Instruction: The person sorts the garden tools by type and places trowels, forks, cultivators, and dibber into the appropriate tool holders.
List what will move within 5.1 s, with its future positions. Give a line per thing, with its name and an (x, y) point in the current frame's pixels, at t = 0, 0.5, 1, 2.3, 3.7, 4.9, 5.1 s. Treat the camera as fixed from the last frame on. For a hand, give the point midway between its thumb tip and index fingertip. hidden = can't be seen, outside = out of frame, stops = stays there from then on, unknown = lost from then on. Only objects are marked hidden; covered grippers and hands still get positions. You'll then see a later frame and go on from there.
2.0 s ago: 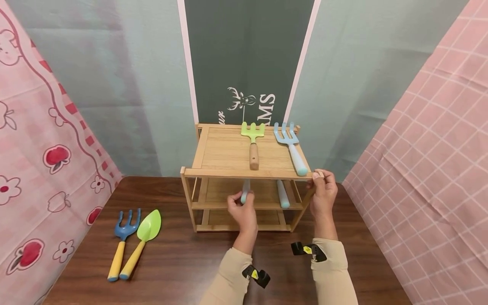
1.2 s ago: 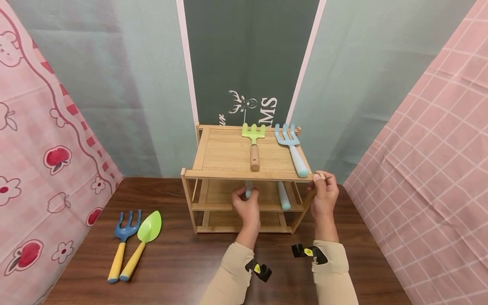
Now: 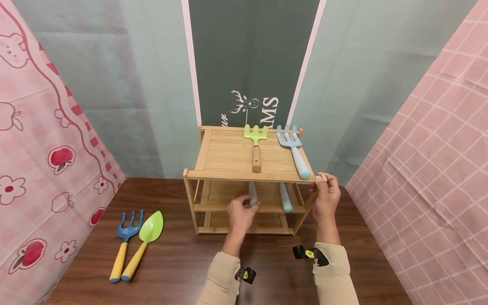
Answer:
left hand: (262, 201) (260, 201) (255, 209) (221, 241) (147, 252) (137, 263) (138, 265)

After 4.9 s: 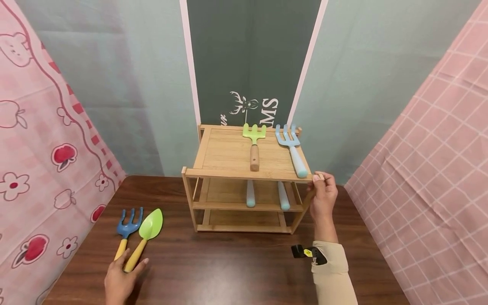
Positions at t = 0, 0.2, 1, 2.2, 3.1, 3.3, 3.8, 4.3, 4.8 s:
green trowel with yellow handle: (145, 240) (147, 239) (145, 238) (146, 234) (150, 227) (152, 226) (158, 231) (167, 230) (172, 231)
left hand: (138, 259) (138, 261) (131, 259) (139, 254) (144, 255) (146, 255) (148, 262) (158, 263) (164, 265)

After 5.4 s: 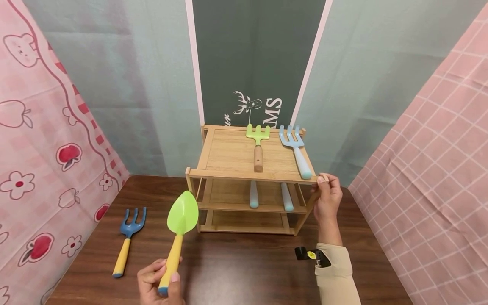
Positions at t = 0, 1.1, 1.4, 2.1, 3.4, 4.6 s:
green trowel with yellow handle: (179, 236) (203, 221) (211, 216) (214, 207) (216, 189) (220, 185)
left hand: (172, 273) (199, 254) (208, 245) (213, 230) (219, 206) (226, 201)

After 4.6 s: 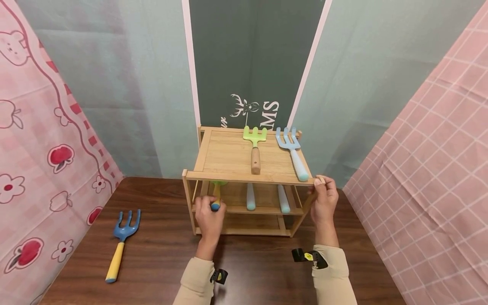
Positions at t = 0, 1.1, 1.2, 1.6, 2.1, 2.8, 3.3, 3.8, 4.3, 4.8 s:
left hand: (223, 203) (219, 210) (218, 212) (207, 221) (197, 235) (183, 252) (169, 256) (156, 259) (142, 261) (132, 264)

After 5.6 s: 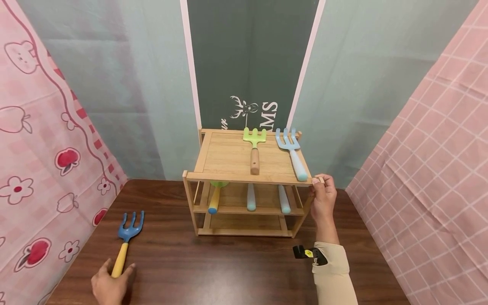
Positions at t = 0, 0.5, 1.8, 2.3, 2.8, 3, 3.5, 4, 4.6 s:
dark blue garden fork with yellow handle: (126, 242) (125, 242) (124, 239) (124, 238) (123, 232) (123, 230) (122, 222) (122, 214) (136, 198)
left hand: (121, 267) (119, 271) (113, 265) (116, 260) (120, 254) (119, 253) (117, 248) (117, 241) (133, 229)

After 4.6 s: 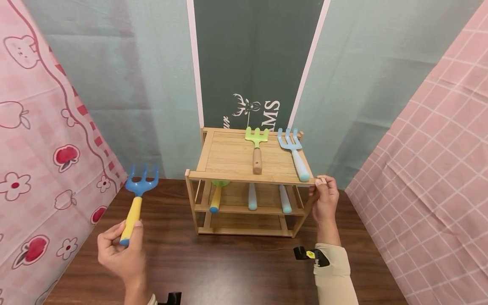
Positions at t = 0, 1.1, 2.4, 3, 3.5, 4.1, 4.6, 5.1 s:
dark blue garden fork with yellow handle: (138, 197) (164, 182) (197, 164) (205, 152) (211, 145) (215, 143) (216, 144) (218, 146)
left hand: (134, 228) (159, 217) (192, 189) (201, 172) (208, 159) (218, 156) (218, 160) (219, 167)

